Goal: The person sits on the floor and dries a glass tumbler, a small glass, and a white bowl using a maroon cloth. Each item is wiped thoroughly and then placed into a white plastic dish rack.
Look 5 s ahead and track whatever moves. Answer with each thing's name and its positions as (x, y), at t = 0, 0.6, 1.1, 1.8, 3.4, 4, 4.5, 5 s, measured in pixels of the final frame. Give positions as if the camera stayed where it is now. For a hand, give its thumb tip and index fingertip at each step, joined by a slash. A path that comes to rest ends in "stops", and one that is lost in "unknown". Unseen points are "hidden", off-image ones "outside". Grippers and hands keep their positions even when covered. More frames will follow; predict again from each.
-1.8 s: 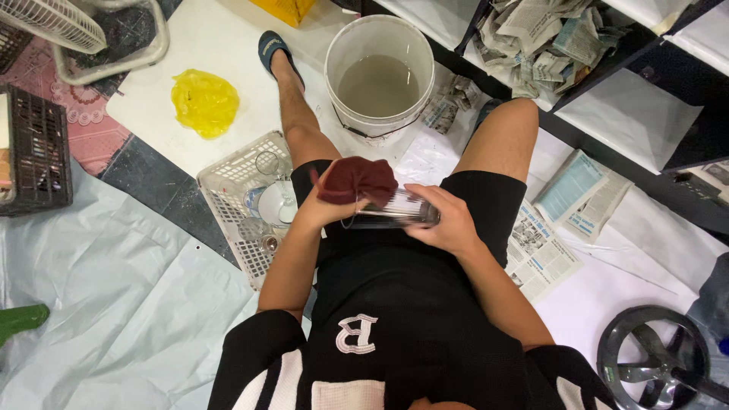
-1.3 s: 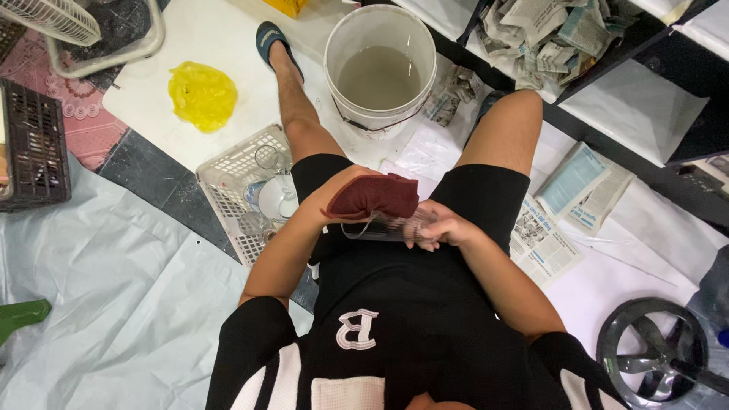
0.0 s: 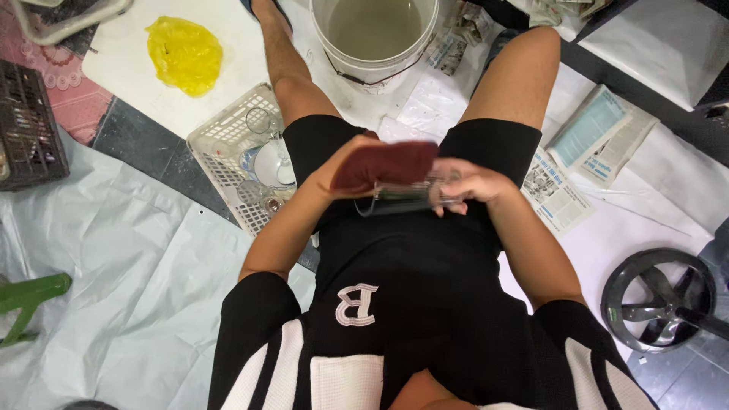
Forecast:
maroon cloth: (384, 165) (410, 157) (398, 149) (381, 144) (344, 66) (362, 145) (348, 183) (326, 178)
tall clear glass tumbler: (408, 195) (449, 194) (444, 188) (415, 189) hidden hidden hidden hidden
left hand: (389, 187)/(408, 165) (424, 181)/(440, 155) (419, 172)/(437, 156) (389, 173)/(416, 152) (328, 64)/(380, 60) (320, 110)/(352, 107) (289, 169)/(299, 166) (279, 196)/(275, 193)
right hand: (441, 194)/(414, 176) (465, 207)/(480, 176) (471, 200)/(477, 162) (454, 192)/(415, 201) outside (369, 141)/(355, 145) (331, 182)/(316, 186) (318, 185)/(303, 184)

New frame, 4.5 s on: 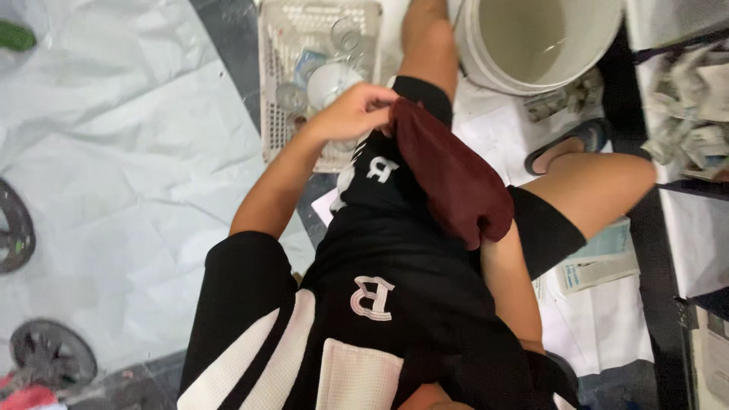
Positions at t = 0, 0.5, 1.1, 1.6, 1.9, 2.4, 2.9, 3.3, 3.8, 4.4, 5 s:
maroon cloth: (451, 173) (440, 157) (434, 158) (444, 162) (471, 174) (542, 190) (541, 187) (549, 201) (562, 220) (545, 210) (560, 222)
small slender footed glass: (347, 66) (347, 66) (347, 66) (363, 60) (370, 45) (435, 67) (577, 230) (615, 271) (584, 258) (572, 256) (622, 313)
left hand: (399, 111)/(407, 113) (333, 103)/(331, 97) (364, 85)/(354, 74) (363, 80)/(352, 63) (375, 67)/(366, 57) (405, 54)/(414, 40) (510, 181)/(524, 178) (519, 200)/(535, 187) (483, 154)/(499, 188) (495, 169)/(495, 186) (513, 226)/(514, 193)
right hand: (443, 165)/(424, 156) (426, 156)/(411, 143) (418, 158)/(407, 140) (429, 166)/(420, 145) (454, 196)/(443, 176) (506, 170)/(515, 142) (543, 191)/(562, 171) (539, 201)/(571, 187) (516, 218)/(557, 193) (508, 212)/(532, 192) (525, 220)/(546, 203)

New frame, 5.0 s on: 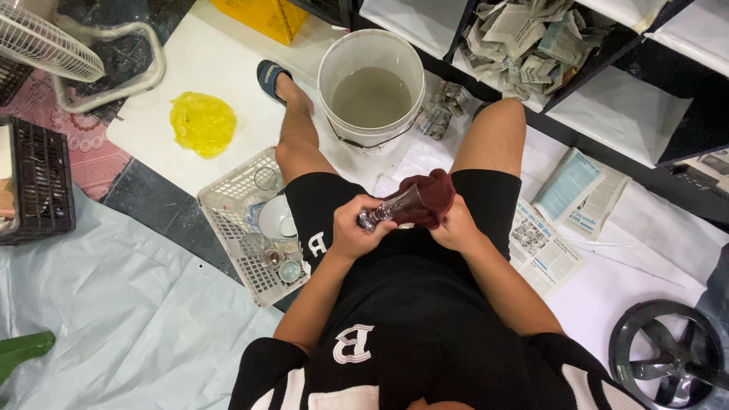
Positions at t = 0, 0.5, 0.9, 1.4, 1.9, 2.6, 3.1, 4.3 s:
maroon cloth: (424, 199) (425, 197) (428, 207) (435, 207) (442, 209) (415, 196) (403, 229) (404, 233)
small slender footed glass: (390, 210) (392, 204) (395, 212) (404, 209) (413, 200) (429, 189) (378, 224) (382, 233)
left hand: (397, 225)/(381, 204) (389, 212)/(385, 195) (366, 200)/(394, 206) (400, 218)/(394, 201) (393, 205)/(401, 193) (414, 220)/(414, 185) (389, 227)/(385, 205) (380, 231)/(372, 219)
right hand: (405, 215)/(402, 195) (407, 213)/(407, 192) (406, 232)/(412, 196) (420, 219)/(418, 198) (427, 209)/(435, 189) (420, 191)/(402, 179) (399, 238)/(397, 225) (399, 206)/(391, 221)

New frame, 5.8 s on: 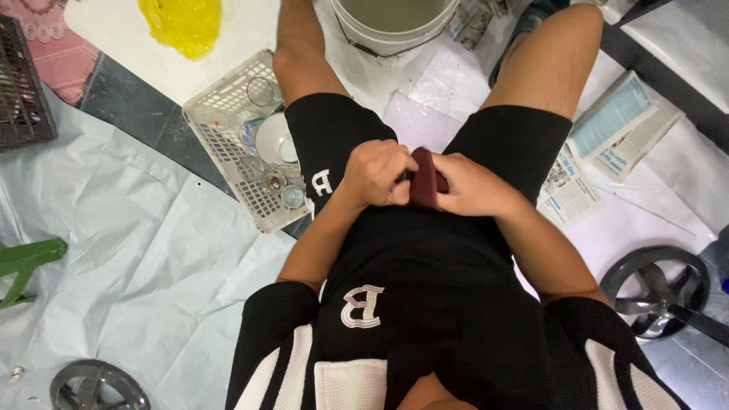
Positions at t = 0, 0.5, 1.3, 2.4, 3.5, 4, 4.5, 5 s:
maroon cloth: (425, 179) (425, 157) (428, 137) (437, 179) (459, 111) (439, 149) (419, 145) (427, 140)
small slender footed glass: (407, 177) (390, 164) (407, 165) (417, 185) (417, 160) (415, 161) (409, 143) (408, 150)
left hand: (414, 178)/(410, 164) (379, 139)/(392, 153) (396, 156)/(393, 149) (412, 193)/(403, 171) (419, 162)/(430, 157) (417, 152)/(424, 162) (414, 145)/(419, 159) (409, 152)/(415, 130)
right hand: (418, 197)/(411, 176) (403, 188)/(407, 167) (430, 141)/(421, 134) (435, 148)/(418, 162) (443, 166)/(432, 135) (433, 156)/(445, 143) (432, 144)/(438, 138) (444, 119)/(442, 120)

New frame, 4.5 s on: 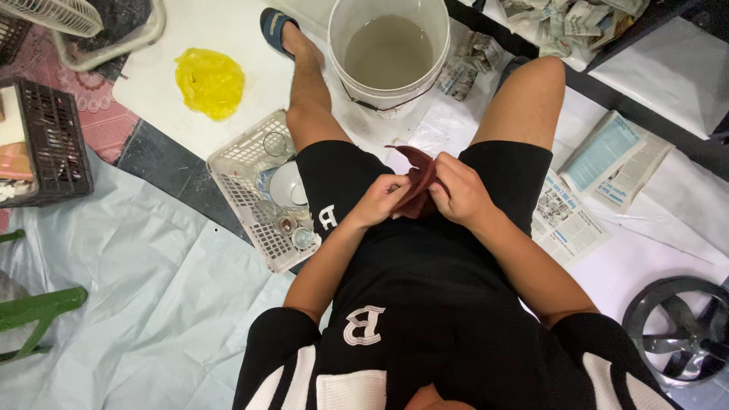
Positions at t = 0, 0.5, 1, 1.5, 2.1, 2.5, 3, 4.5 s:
maroon cloth: (416, 182) (424, 180) (415, 193) (428, 179) (417, 153) (409, 175) (417, 180) (428, 170)
small slender footed glass: (408, 182) (407, 188) hidden hidden (420, 157) (386, 160) (399, 173) (388, 118)
left hand: (413, 185)/(418, 197) (408, 190)/(412, 170) (407, 197)/(411, 209) (425, 200)/(418, 178) (419, 194)/(414, 155) (390, 180)/(387, 142) (397, 176)/(415, 171) (406, 138)/(423, 117)
right hand: (427, 182)/(432, 176) (438, 161)/(436, 162) (418, 216)/(429, 198) (462, 167)/(439, 159) (423, 180)/(414, 159) (407, 194)/(408, 171) (415, 212)/(417, 190) (465, 134)/(424, 132)

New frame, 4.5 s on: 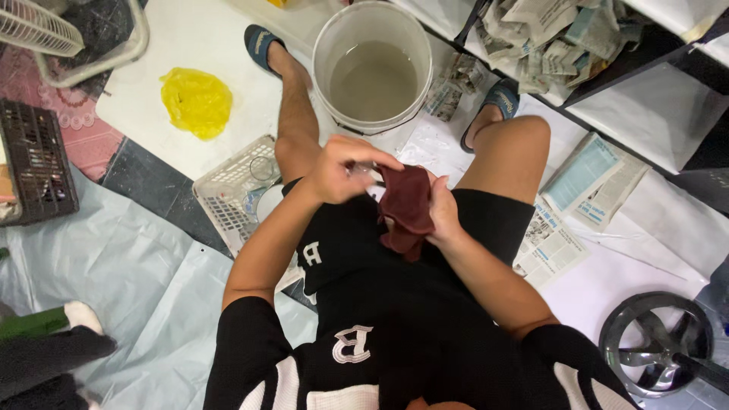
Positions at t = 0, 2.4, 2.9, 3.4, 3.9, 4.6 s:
maroon cloth: (406, 208) (445, 141) (386, 185) (319, 269) (292, 269) (303, 262)
small white bowl with blue pattern: (278, 231) (278, 231) (278, 231) (278, 231) (278, 231) (258, 223)
left hand: (381, 188)/(398, 167) outside (366, 209)/(356, 198) (271, 237)/(276, 227) (305, 239)/(292, 233) (272, 224)/(272, 226)
right hand: (440, 175)/(401, 171) (483, 118)/(440, 117) (397, 199)/(390, 177) (316, 261)/(298, 246) (299, 273)/(276, 258) (306, 286)/(276, 259)

